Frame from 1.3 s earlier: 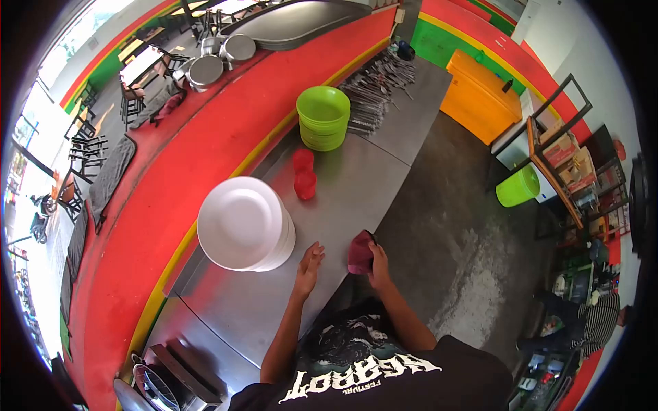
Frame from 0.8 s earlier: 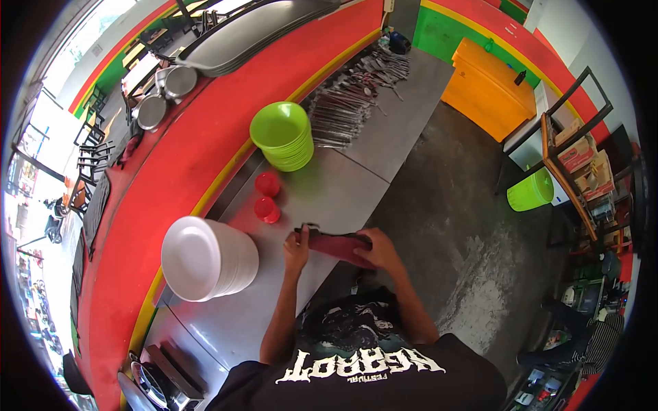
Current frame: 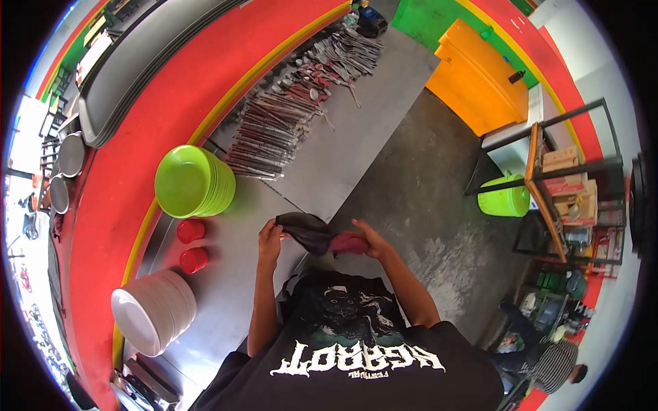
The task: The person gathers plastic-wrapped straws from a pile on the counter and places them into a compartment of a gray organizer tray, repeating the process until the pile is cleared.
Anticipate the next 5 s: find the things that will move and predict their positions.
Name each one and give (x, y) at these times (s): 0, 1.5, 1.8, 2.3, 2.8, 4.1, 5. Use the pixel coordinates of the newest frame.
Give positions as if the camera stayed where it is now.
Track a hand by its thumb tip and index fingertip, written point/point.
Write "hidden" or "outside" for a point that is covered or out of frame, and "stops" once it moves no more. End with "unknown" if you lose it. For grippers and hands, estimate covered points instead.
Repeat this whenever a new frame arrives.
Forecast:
black and maroon cloth: (319, 236) (368, 107) (372, 112) stops
bundle of wrapped straws: (254, 171) (254, 171) (254, 171) (254, 171) (253, 165) (264, 162) (288, 139)
left hand: (280, 225)/(283, 219) (354, 119)/(346, 121) (351, 146)/(344, 147) (273, 171)/(271, 176) (262, 169)/(249, 175) (268, 165)/(271, 164) (300, 146)/(294, 149)
right hand: (352, 227)/(346, 228) (406, 87)/(403, 74) (400, 110)/(395, 102) (333, 134)/(326, 131) (287, 155)/(278, 148) (271, 161)/(268, 155) (305, 144)/(301, 146)

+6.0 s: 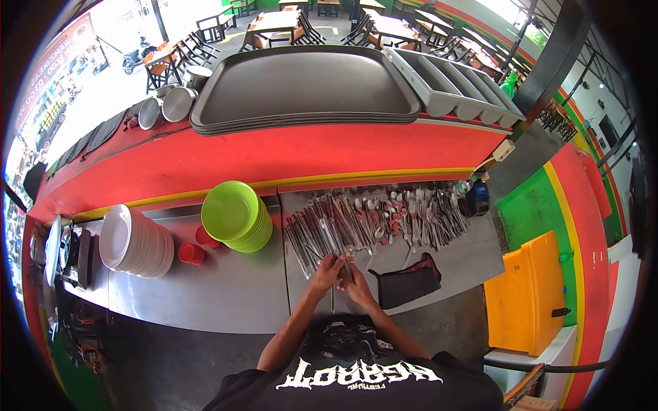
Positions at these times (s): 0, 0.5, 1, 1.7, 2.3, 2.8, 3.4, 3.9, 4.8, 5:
bundle of wrapped straws: (335, 249) (340, 258) (341, 251) (333, 272) (366, 257) (411, 211) (460, 85) (423, 58) (423, 66) (428, 66)
left hand: (343, 254)/(344, 262) (346, 267)/(349, 274) (346, 262)/(347, 271) (336, 289)/(336, 290) (366, 264)/(366, 267) (413, 224)/(408, 230) (476, 67)/(466, 73) (434, 56)/(413, 58) (431, 62)/(423, 49) (432, 62)/(424, 55)
right hand: (342, 271)/(341, 261) (346, 278)/(344, 274) (345, 270)/(344, 272) (343, 288)/(343, 285) (372, 277)/(372, 273) (416, 236)/(414, 228) (472, 93)/(466, 97) (433, 67)/(427, 73) (431, 72)/(429, 79) (435, 72)/(432, 77)

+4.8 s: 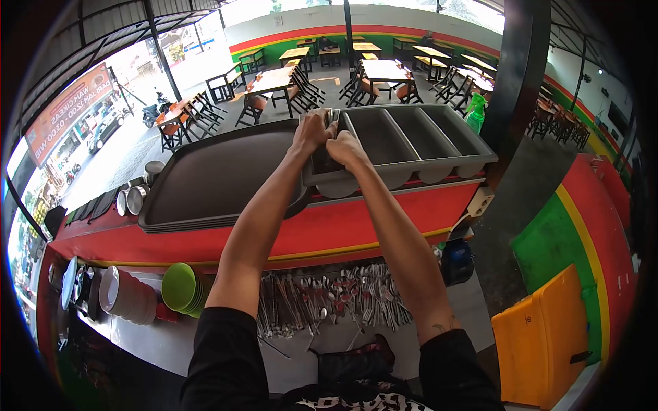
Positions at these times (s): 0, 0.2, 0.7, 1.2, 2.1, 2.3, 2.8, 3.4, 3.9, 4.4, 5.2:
bundle of wrapped straws: (330, 132) (334, 131) (323, 144) hidden hidden hidden hidden hidden hidden hidden hidden
bundle of wrapped straws: hidden hidden hidden (223, 333) (251, 315) (250, 311) (232, 309) (212, 316) (225, 320) (226, 305) (286, 139)
left hand: (336, 124)/(328, 110) (335, 124)/(329, 117) (319, 133)/(318, 130) (220, 237)/(231, 237) (258, 313)/(253, 307) (258, 308)/(255, 303) (246, 295)/(254, 299) (218, 280)/(233, 295) (242, 277)/(252, 269) (257, 250)/(270, 244) (319, 110)/(309, 104)
right hand: (329, 140)/(337, 147) (330, 139)/(336, 144) (327, 143)/(330, 141) (263, 180)/(263, 176) (271, 319)/(275, 317) (272, 318)/(276, 315) (256, 323)/(259, 319) (239, 324)/(248, 316) (259, 322)/(260, 321) (274, 301)/(278, 297) (319, 150)/(329, 155)

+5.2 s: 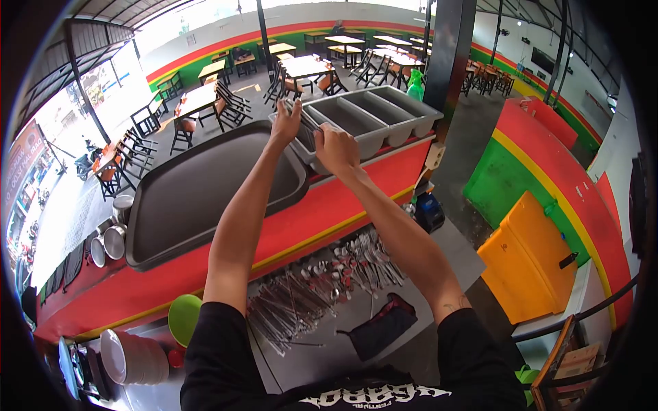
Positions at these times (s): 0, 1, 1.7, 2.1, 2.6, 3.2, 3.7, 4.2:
left hand: (299, 102)/(284, 100) (306, 127)/(309, 116) (286, 105)/(288, 99) (231, 255)/(246, 250) (274, 337)/(271, 333) (273, 327)/(273, 324) (275, 324)/(273, 319) (271, 312)/(273, 311)
right hand: (318, 133)/(325, 136) (309, 144)/(312, 138) (306, 124)/(306, 121) (294, 239)/(291, 234) (283, 315)/(288, 301) (290, 320)/(289, 313) (285, 326)/(286, 318) (288, 324)/(290, 322)

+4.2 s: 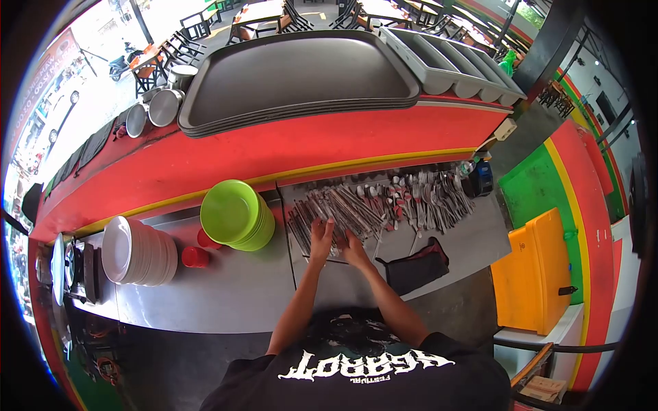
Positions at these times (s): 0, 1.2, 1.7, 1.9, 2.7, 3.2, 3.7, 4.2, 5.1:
bundle of wrapped straws: (334, 232) (445, 75) (440, 29) (431, 35) (421, 38) (419, 45) (421, 48) hidden hidden
left hand: (328, 219)/(327, 219) (431, 25)/(431, 40) (426, 6)/(424, 18) (414, 15)/(410, 28) (413, 32)/(403, 35) (414, 29)/(405, 30) (417, 40)/(409, 39) (440, 36)/(433, 32) (317, 257)/(314, 257)
right hand: (340, 236)/(341, 235) (458, 98)/(449, 99) (462, 37)/(459, 38) (453, 39)/(451, 41) (429, 46)/(428, 48) (421, 53)/(429, 50) (433, 41)/(436, 44) (439, 49)/(437, 47) (346, 271)/(348, 262)

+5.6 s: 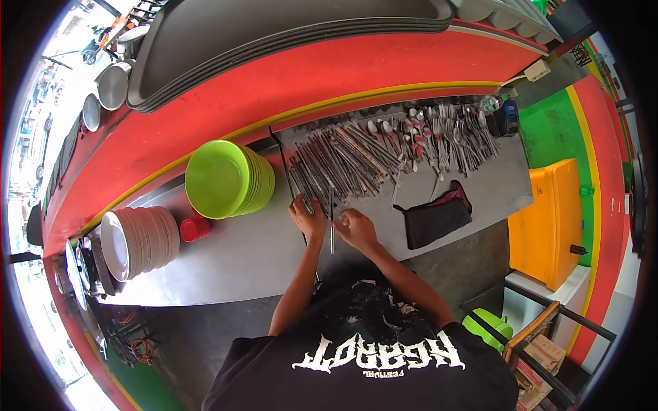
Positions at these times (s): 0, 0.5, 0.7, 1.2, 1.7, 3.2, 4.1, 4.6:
bundle of wrapped straws: (305, 192) (319, 189) (318, 189) (318, 192) (333, 194) (342, 196) (382, 208) (421, 193)
single wrapped straw: (332, 220) (335, 189) hidden hidden hidden hidden hidden hidden
left hand: (313, 198)/(299, 194) (314, 184)/(308, 184) (311, 184)/(306, 186) (311, 184)/(307, 186) (327, 182)/(326, 183) (341, 168)/(340, 176) (368, 160)/(377, 165) (413, 129)/(420, 153)
right hand: (339, 225)/(343, 220) (332, 203)/(340, 203) (324, 189)/(333, 181) (324, 197)/(331, 186) (338, 197)/(344, 190) (349, 214)/(348, 208) (397, 223)/(390, 236) (416, 211)/(418, 198)

